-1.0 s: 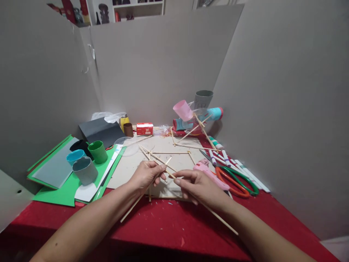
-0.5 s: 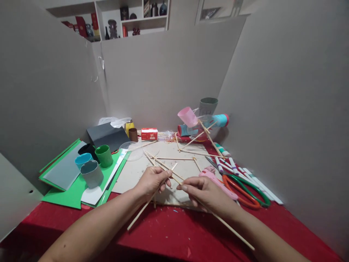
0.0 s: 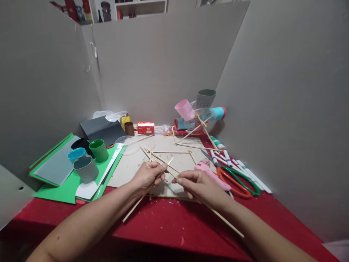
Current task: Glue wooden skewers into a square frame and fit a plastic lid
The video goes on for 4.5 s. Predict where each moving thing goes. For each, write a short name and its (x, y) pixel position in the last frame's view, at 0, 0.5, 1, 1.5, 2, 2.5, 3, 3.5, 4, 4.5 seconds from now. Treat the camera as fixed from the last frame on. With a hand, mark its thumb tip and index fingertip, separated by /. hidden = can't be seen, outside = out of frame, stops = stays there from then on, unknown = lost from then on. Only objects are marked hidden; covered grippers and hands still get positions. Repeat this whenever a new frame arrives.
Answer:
wooden skewer: (149, 189) (151, 189) (151, 190) (149, 183) (142, 162) (151, 157) (157, 159) (168, 155) (172, 132) (173, 127)
wooden skewer: (190, 189) (189, 186) (189, 186) (183, 180) (172, 160) (174, 153) (184, 153) (193, 150) (198, 136) (198, 134)
left hand: (170, 164)/(166, 173) (171, 163)/(168, 175) (172, 165)/(166, 176) (165, 156)/(165, 161) (151, 142)/(152, 144) (162, 135)/(160, 138) (170, 136)/(166, 138) (183, 134)/(180, 138) (184, 116)/(180, 121) (181, 116)/(179, 120)
right hand: (174, 179)/(179, 190) (174, 178)/(177, 188) (173, 179)/(175, 189) (182, 171)/(177, 179) (192, 158)/(186, 164) (196, 155)/(189, 160) (202, 153)/(194, 154) (206, 151)/(199, 157) (224, 142)/(213, 146) (222, 141)/(213, 146)

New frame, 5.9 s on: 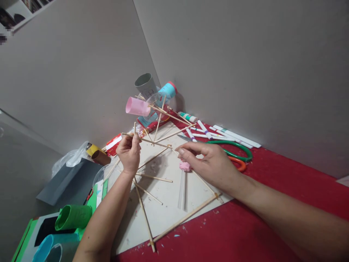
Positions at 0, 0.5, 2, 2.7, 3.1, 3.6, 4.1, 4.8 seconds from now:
wooden skewer: (135, 148) (136, 151) (133, 151) (134, 156) (139, 165) (136, 158) (136, 157) (133, 156)
wooden skewer: (158, 144) (158, 145) (156, 148) (161, 154) (165, 161) (160, 164) (154, 157) (156, 157)
left hand: (137, 134)/(138, 141) (138, 137)/(139, 143) (138, 143)/(133, 136) (143, 155)/(140, 150) (141, 156)/(147, 163) (138, 155)/(146, 161) (142, 158)/(140, 149) (136, 151)/(143, 159)
right hand: (178, 151)/(175, 156) (177, 152)/(175, 158) (177, 153)/(176, 160) (176, 158)/(173, 163) (174, 163)/(174, 168) (157, 158)/(153, 153) (148, 157)/(147, 159) (149, 156)/(149, 159)

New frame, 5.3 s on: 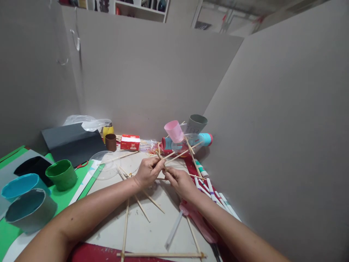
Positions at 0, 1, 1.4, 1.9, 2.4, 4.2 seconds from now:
left hand: (165, 161)/(164, 170) (166, 165)/(166, 164) (165, 167)/(165, 166) (164, 167)/(163, 165) (162, 167)/(161, 165) (154, 170)/(149, 172)
right hand: (164, 172)/(160, 173) (169, 176)/(165, 177) (168, 174)/(166, 178) (170, 177)/(166, 178) (182, 177)/(178, 176) (173, 179)/(170, 180)

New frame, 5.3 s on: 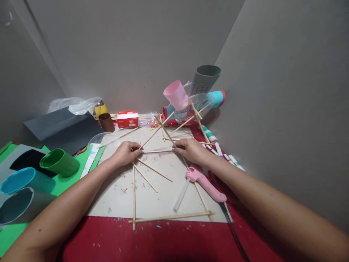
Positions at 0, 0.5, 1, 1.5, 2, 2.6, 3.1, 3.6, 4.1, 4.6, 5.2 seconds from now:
wooden skewer: (156, 131) (155, 133) (154, 129) (149, 122) (153, 154) stops
wooden skewer: (173, 143) (173, 143) (171, 140) (161, 131) (159, 150) (156, 147) stops
wooden skewer: (139, 172) (139, 172) (139, 172) (139, 172) (139, 172) (139, 172) (142, 177) (151, 169) (150, 191) (137, 185) (140, 210)
wooden skewer: (149, 167) (149, 167) (149, 167) (149, 167) (149, 167) (149, 167) (146, 173) (158, 179) (159, 196) (174, 187) (188, 168)
left hand: (142, 151)/(143, 155) (142, 153)/(142, 154) (141, 149)/(139, 156) (143, 147)/(135, 155) (150, 153)/(151, 148) (128, 142)/(131, 143) (129, 143)/(132, 146) (138, 157)/(137, 157) (141, 149)/(142, 152) (143, 148)/(148, 144) (171, 176)/(170, 182)
right hand: (176, 149)/(172, 151) (174, 149)/(173, 151) (172, 145)/(170, 149) (164, 144)/(169, 151) (163, 156)/(162, 158) (161, 159)/(158, 159) (144, 174)/(142, 177) (152, 174)/(158, 182) (150, 194)/(161, 204) (166, 181)/(160, 178) (177, 173)/(174, 174)

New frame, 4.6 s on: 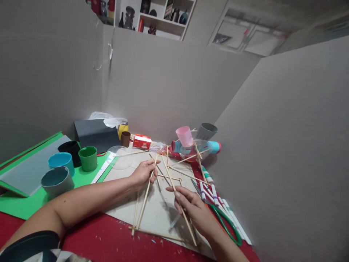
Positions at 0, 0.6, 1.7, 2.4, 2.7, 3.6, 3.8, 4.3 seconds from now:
wooden skewer: (147, 191) (153, 204) (163, 208) (164, 208) (164, 212) (159, 208) (160, 209) (164, 209)
wooden skewer: (178, 199) (191, 188) (192, 193) (189, 189) (186, 193) (198, 191) (189, 190) (195, 194)
left hand: (158, 164)/(161, 162) (179, 188)/(177, 194) (183, 195)/(179, 205) (180, 194)/(178, 206) (180, 195)/(176, 207) (178, 189)/(180, 198) (179, 191)/(176, 202) (180, 193)/(178, 206)
right hand: (174, 192)/(167, 192) (183, 188)/(179, 192) (186, 192)/(189, 204) (183, 195)/(186, 210) (182, 198)/(187, 210) (186, 190)/(183, 200) (180, 191)/(183, 207) (180, 195)/(186, 212)

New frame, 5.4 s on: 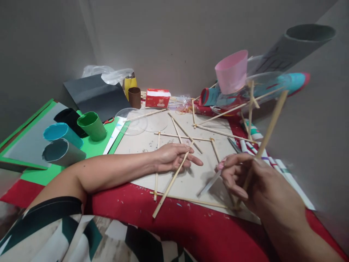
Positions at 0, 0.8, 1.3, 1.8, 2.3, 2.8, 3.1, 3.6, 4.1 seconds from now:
wooden skewer: (172, 182) (164, 181) (181, 196) (170, 162) (175, 158) (160, 160) (153, 161) (155, 161) (165, 176)
wooden skewer: (260, 154) (236, 174) (235, 174) (237, 167) (234, 174) (227, 171) (234, 157) (249, 146) (289, 150)
left hand: (191, 150)/(190, 152) (198, 155)/(197, 158) (197, 155)/(196, 152) (202, 145)/(205, 144) (202, 137)/(203, 136) unknown
right hand: (245, 155)/(224, 165) (229, 162)/(216, 182) (229, 165)/(214, 183) (227, 159)/(211, 168) (223, 161)/(206, 170) (249, 161)/(231, 143) (236, 171)/(230, 160) (285, 151)/(256, 144) outside/(345, 143)

